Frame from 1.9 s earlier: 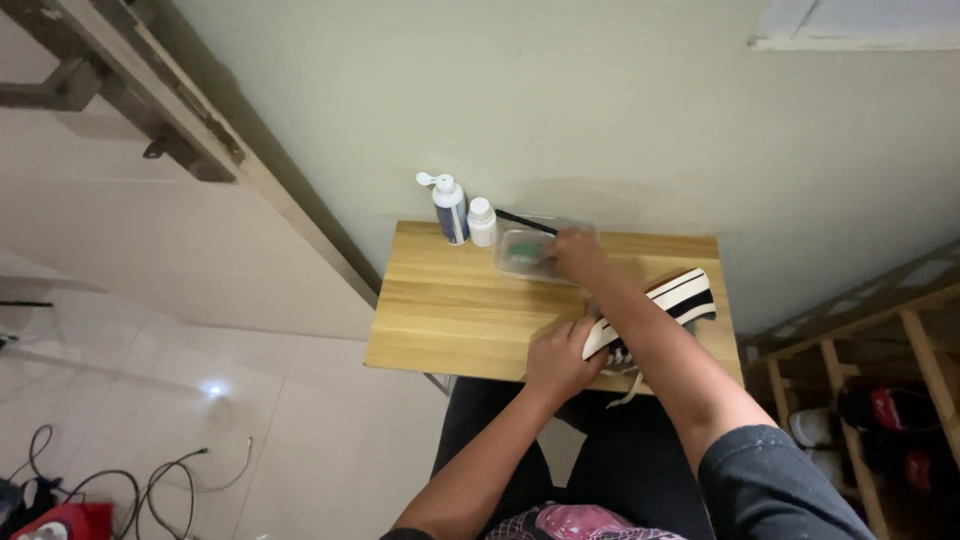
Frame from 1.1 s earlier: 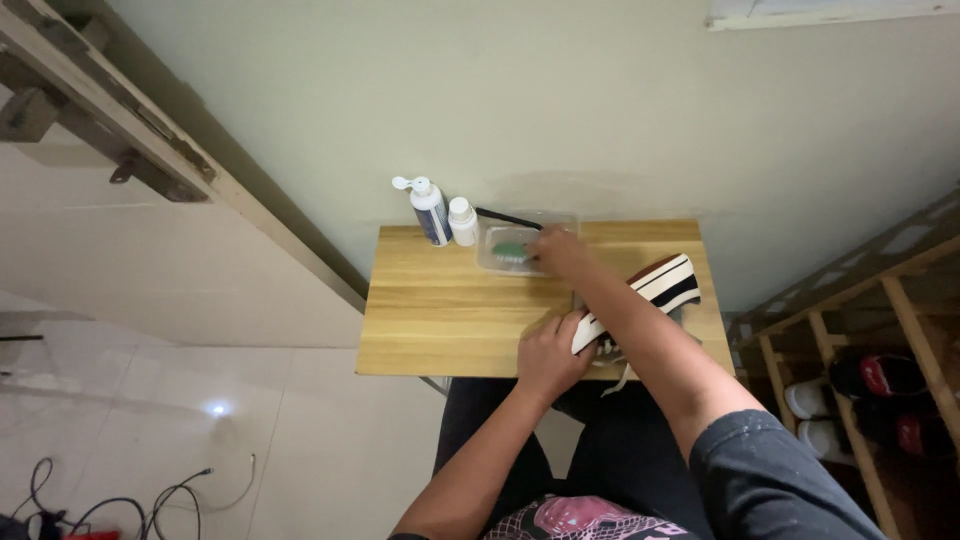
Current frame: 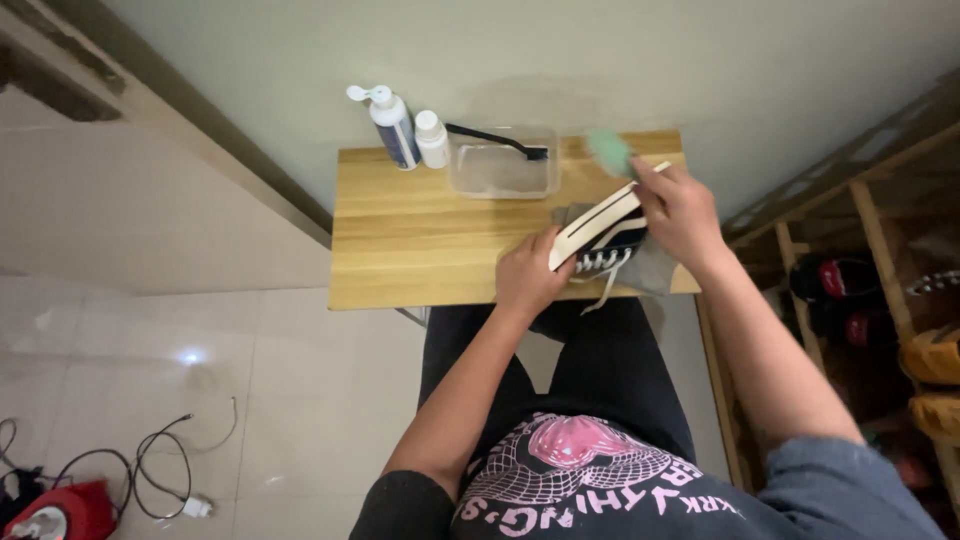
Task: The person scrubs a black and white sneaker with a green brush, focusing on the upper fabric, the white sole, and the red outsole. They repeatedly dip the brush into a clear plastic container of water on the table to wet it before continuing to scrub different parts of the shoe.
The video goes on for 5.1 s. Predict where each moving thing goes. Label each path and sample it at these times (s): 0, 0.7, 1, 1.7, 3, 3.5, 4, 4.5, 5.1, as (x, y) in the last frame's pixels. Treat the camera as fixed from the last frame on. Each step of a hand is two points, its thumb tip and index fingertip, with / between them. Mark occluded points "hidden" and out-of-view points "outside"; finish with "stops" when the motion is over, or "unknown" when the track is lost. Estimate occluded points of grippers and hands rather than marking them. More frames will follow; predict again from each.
green scrub brush: (614, 153) (637, 217) (626, 226) (650, 215) (670, 189) (603, 222) (650, 205) (677, 197) (677, 198)
left hand: (578, 258)/(557, 229) (576, 259)/(560, 229) (576, 259)/(559, 230) (574, 254)/(557, 227) (574, 260)/(560, 231) (578, 265)/(563, 237) (571, 273)/(576, 250) stops
right hand: (633, 193)/(629, 166) (657, 251)/(651, 254) (654, 256)/(650, 264) (655, 250)/(652, 244) (671, 234)/(662, 233) (632, 258)/(626, 257) (664, 246)/(656, 239) (686, 247)/(680, 244) (679, 251)/(671, 237)

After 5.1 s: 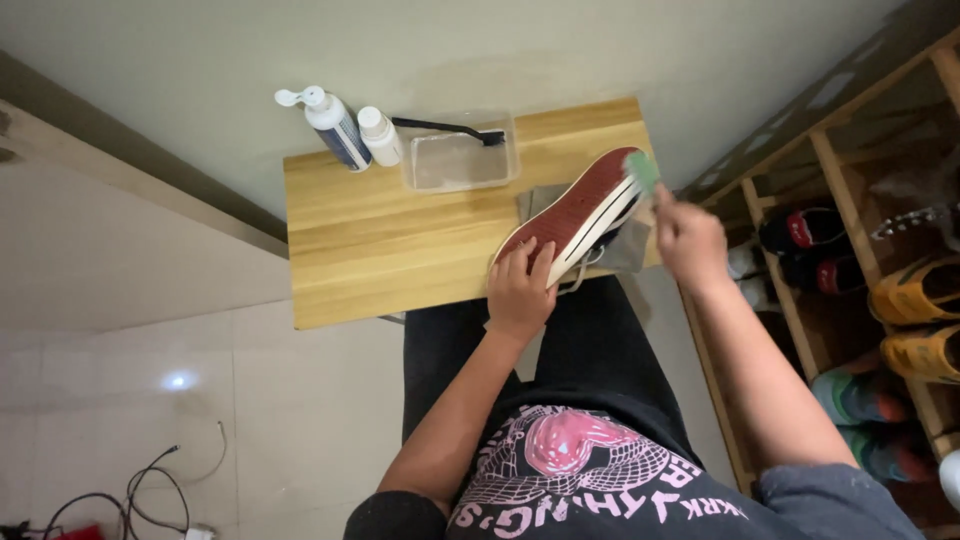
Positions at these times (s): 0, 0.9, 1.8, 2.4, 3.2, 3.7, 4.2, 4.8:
black and white sneaker with red sole: (574, 219) (578, 219) (579, 221) (608, 231) (643, 176) (639, 192) (626, 205) (526, 267)
green scrub brush: (643, 172) (633, 174) (647, 159) (759, 163) (763, 86) (676, 134) (587, 234) (656, 232)
left hand: (547, 267)/(549, 244) (547, 270)/(550, 242) (548, 270)/(550, 245) (559, 263)/(545, 229) (576, 217)/(571, 175) (582, 230)/(582, 209) (600, 242)/(603, 232) (466, 270)/(478, 260)
right hand: (651, 226)/(642, 213) (644, 227)/(637, 215) (657, 209)/(650, 195) (723, 205)/(766, 167) (762, 164)/(783, 110) (721, 190)/(697, 157) (633, 258)/(610, 250) (651, 277)/(671, 240)

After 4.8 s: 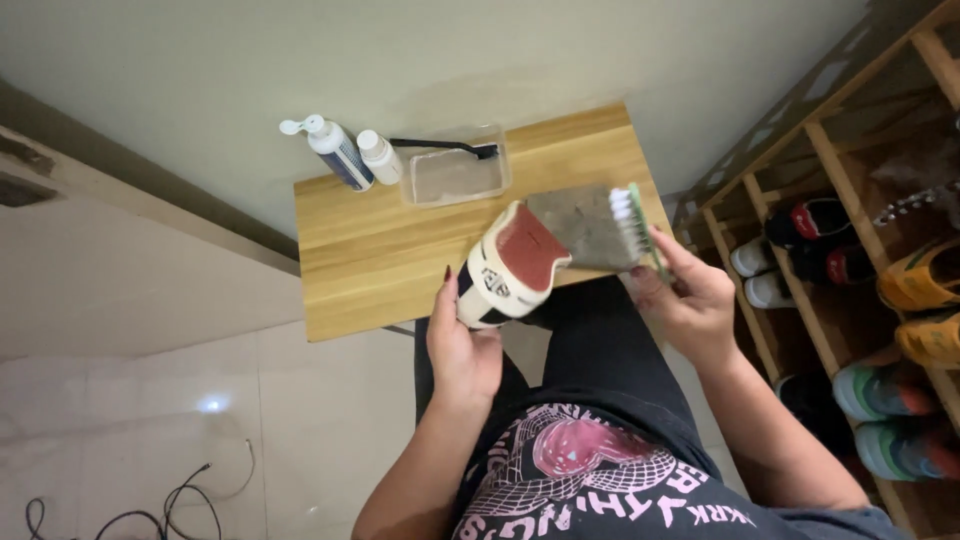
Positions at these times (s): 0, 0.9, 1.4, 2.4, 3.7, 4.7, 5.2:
black and white sneaker with red sole: (511, 267) (549, 233) (540, 224) (542, 219) stops
green scrub brush: (633, 225) (553, 222) (577, 174) (535, 214) (489, 268) (529, 237) (503, 255)
left hand: (454, 273)/(467, 263) (484, 245)/(480, 252) (472, 239)/(474, 244) (466, 235)/(474, 234) stops
right hand: (632, 269)/(647, 232) (598, 245)/(582, 220) (595, 216)/(579, 198) (566, 248)/(553, 235) (526, 293)/(512, 285) (552, 276)/(536, 256) (535, 286)/(524, 276)

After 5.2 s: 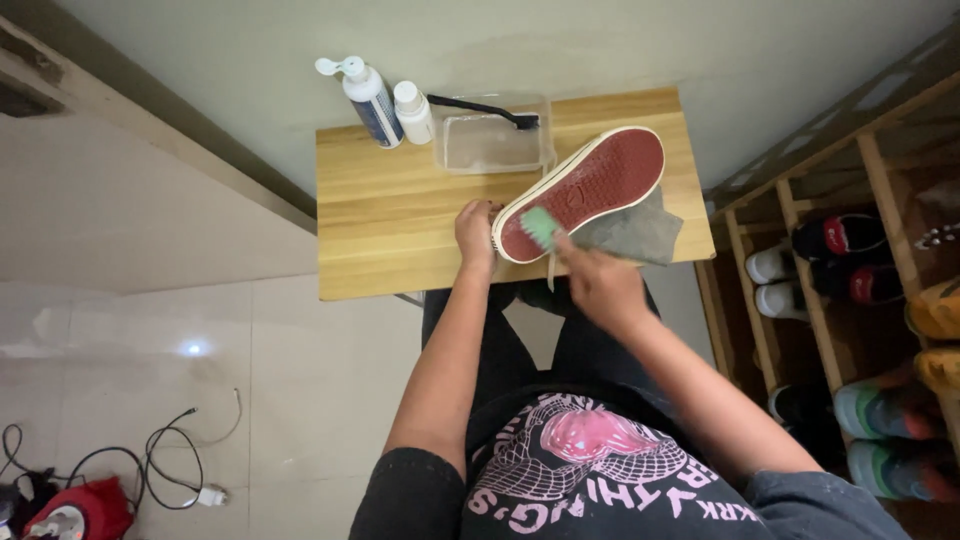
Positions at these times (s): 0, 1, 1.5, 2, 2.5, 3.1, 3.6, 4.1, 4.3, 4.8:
green scrub brush: (542, 229) (573, 201) (590, 204) (573, 227) (564, 233) (559, 242) (582, 228) (560, 228) (543, 242) (577, 212)
right hand: (571, 265)/(561, 253) (594, 245)/(581, 223) (605, 254)/(593, 228) (601, 268)/(587, 245) (599, 271)/(586, 247) (588, 277)/(580, 262) (597, 275)/(586, 257) (587, 265)/(574, 254) (573, 276)/(565, 266) (595, 257)/(580, 242)

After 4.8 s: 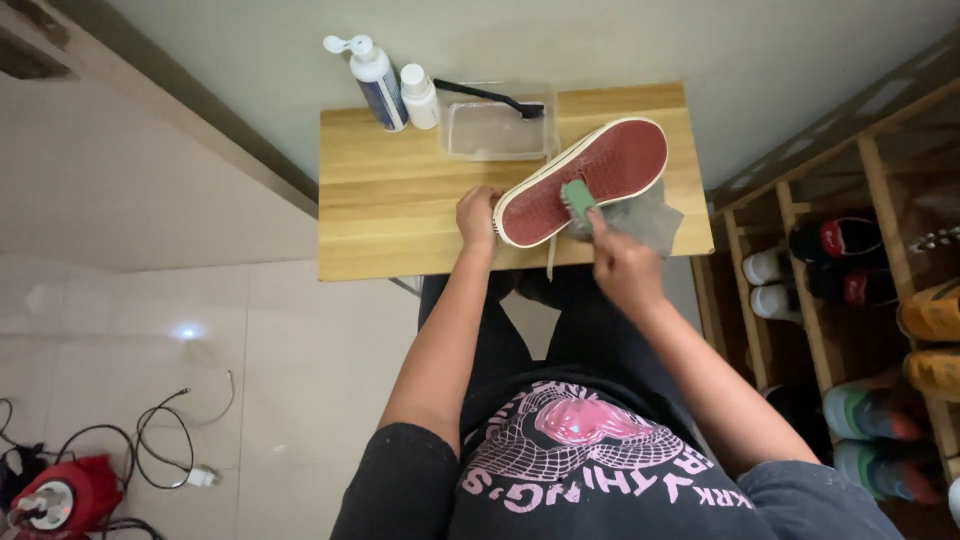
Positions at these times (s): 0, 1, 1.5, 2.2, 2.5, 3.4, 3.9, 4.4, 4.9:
green scrub brush: (579, 202) (519, 230) (532, 237) (549, 205) (554, 199) (526, 253) (529, 256) (654, 138) (632, 138)
right hand: (594, 248)/(581, 232) (548, 262)/(538, 255) (567, 264)/(551, 257) (569, 252)/(562, 243) (575, 247)/(566, 245) (553, 286)/(547, 288) (564, 287)/(551, 277) (657, 181)/(651, 154) (645, 183)/(639, 156)

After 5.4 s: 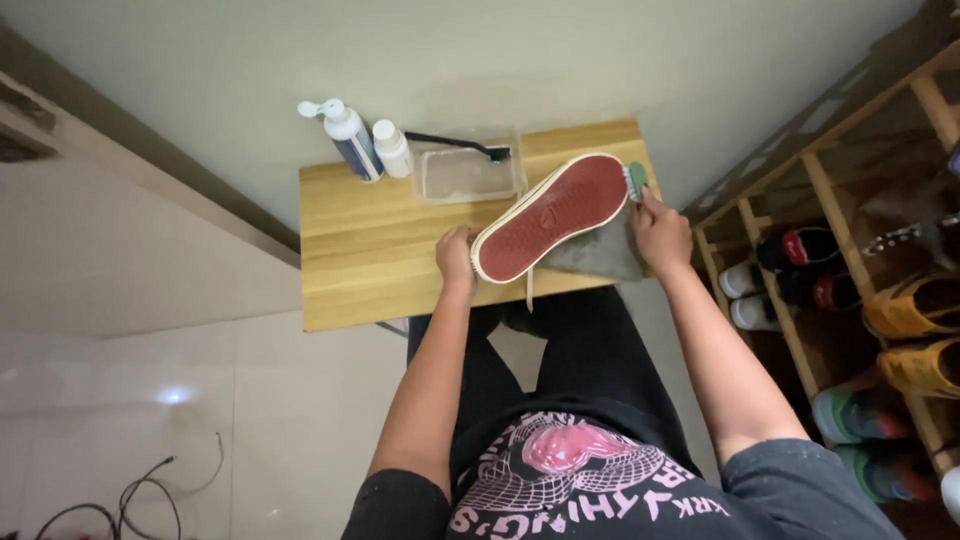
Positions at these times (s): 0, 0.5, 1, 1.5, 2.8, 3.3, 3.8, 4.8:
green scrub brush: (636, 181) (637, 172) (604, 179) (629, 194) (627, 170) (618, 212) (552, 208) (577, 188)
right hand: (640, 206)/(636, 188) (645, 197)/(641, 177) (628, 213)/(619, 190) (639, 230)/(632, 209) (643, 195)/(639, 176) (633, 241)/(626, 220) (581, 248)/(564, 222) (598, 227)/(587, 204)

